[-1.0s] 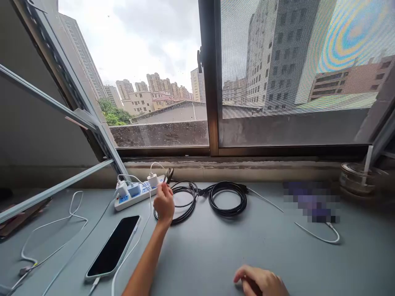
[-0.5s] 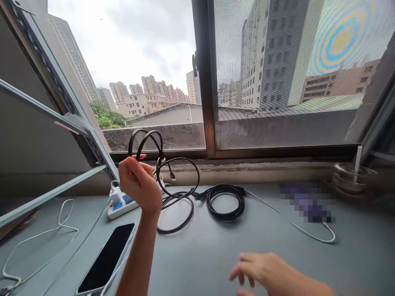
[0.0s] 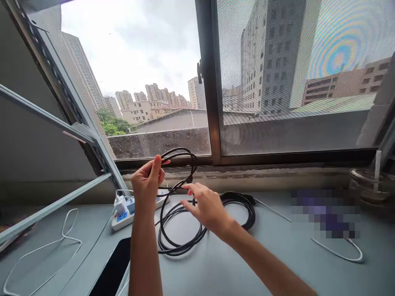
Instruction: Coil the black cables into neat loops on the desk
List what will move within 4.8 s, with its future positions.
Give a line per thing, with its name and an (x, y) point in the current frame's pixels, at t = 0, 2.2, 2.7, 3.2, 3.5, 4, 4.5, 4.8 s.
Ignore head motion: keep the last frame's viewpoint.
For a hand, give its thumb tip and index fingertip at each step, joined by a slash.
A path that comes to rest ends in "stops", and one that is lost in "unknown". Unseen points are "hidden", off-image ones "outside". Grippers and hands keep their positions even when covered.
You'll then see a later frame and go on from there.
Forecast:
black HDMI cable: (179, 171) (120, 164) (121, 176) (155, 177) (183, 180) (174, 181) (189, 182) (149, 181)
left hand: (163, 155)/(160, 175) (96, 177)/(89, 194) unknown
right hand: (183, 200)/(182, 187) (195, 187)/(200, 174) (204, 164)/(195, 168) (218, 167)/(207, 158) (213, 164)/(192, 160) (206, 166)/(191, 157) (209, 164)/(203, 152) (204, 220)/(188, 215)

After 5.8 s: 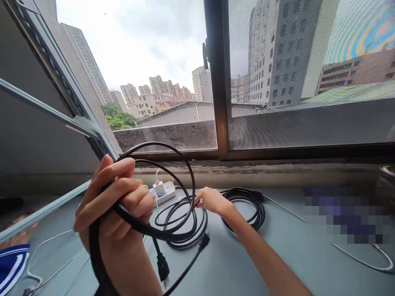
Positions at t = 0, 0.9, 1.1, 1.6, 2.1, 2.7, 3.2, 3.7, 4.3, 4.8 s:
black HDMI cable: (151, 201) (194, 193) (240, 172) (261, 153) (272, 163) (216, 180) (247, 184) (292, 180) (264, 171) (302, 192)
left hand: (108, 164)/(95, 184) (196, 148)/(212, 155) (225, 154)/(239, 165) (180, 154)/(208, 144) (173, 139)/(210, 159) (208, 147)/(238, 172) (214, 167)/(238, 156) (195, 153)/(211, 149) (229, 149)/(220, 177) (253, 169)/(256, 196)
right hand: (196, 207)/(194, 209) (226, 197)/(234, 212) (314, 133)/(287, 150) unknown

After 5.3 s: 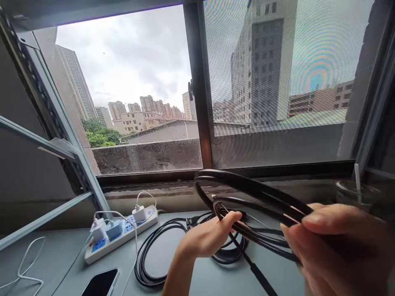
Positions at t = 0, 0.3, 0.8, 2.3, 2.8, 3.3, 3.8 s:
black HDMI cable: (259, 210) (240, 174) (224, 183) (208, 186) (211, 185) (223, 208) (228, 234)
left hand: (238, 217)/(247, 228) (222, 184)/(227, 184) (209, 175)/(207, 178) (178, 174)/(178, 204) (180, 172)/(183, 198) (213, 184)/(206, 202) (221, 223)/(213, 222)
right hand: (280, 220)/(295, 224) (268, 167)/(266, 157) (234, 175)/(234, 158) (224, 183)/(238, 197) (225, 185)/(231, 204) (231, 193)/(227, 180) (236, 218)/(237, 217)

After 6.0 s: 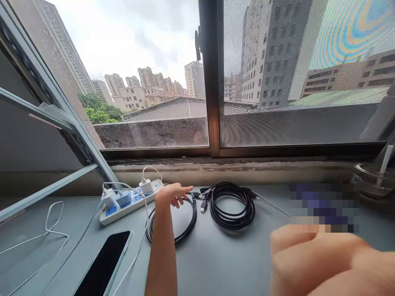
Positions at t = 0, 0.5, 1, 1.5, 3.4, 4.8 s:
black HDMI cable: (173, 219) (172, 220) (172, 218) (163, 204) hidden hidden
left hand: (199, 190)/(187, 201) (199, 201)/(193, 211) (196, 197)/(191, 206) (169, 165)/(167, 171) unknown

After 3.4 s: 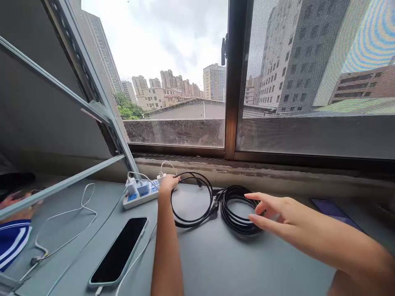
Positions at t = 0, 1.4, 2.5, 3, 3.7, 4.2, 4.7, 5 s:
black HDMI cable: hidden (236, 165) (229, 183) (250, 151) (257, 163) (239, 157) (279, 159) (262, 154)
right hand: (250, 213)/(244, 199) (306, 151)/(277, 152) unknown

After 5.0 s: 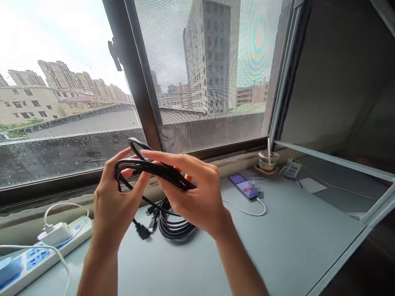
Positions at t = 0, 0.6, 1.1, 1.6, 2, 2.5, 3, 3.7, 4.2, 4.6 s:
black HDMI cable: (154, 174) (149, 185) (168, 189) (162, 221) (170, 206) (170, 198) (151, 193) (171, 164) (170, 152) (173, 155)
left hand: (152, 171)/(129, 149) (119, 170)/(104, 209) (152, 173)/(146, 183) (137, 186)/(153, 170) (121, 179)/(141, 176) (120, 174)/(125, 188) (108, 173)/(117, 183) (162, 178)/(158, 200) (168, 167)/(167, 168) (153, 171)/(151, 165)
right hand: (163, 175)/(140, 159) (168, 168)/(170, 144) (172, 178)/(166, 155) (155, 189)/(149, 165) (181, 168)/(174, 154) (188, 158)/(180, 149) (147, 191)/(151, 161) (173, 155)/(176, 134) (183, 151)/(194, 128) (187, 149)/(199, 131)

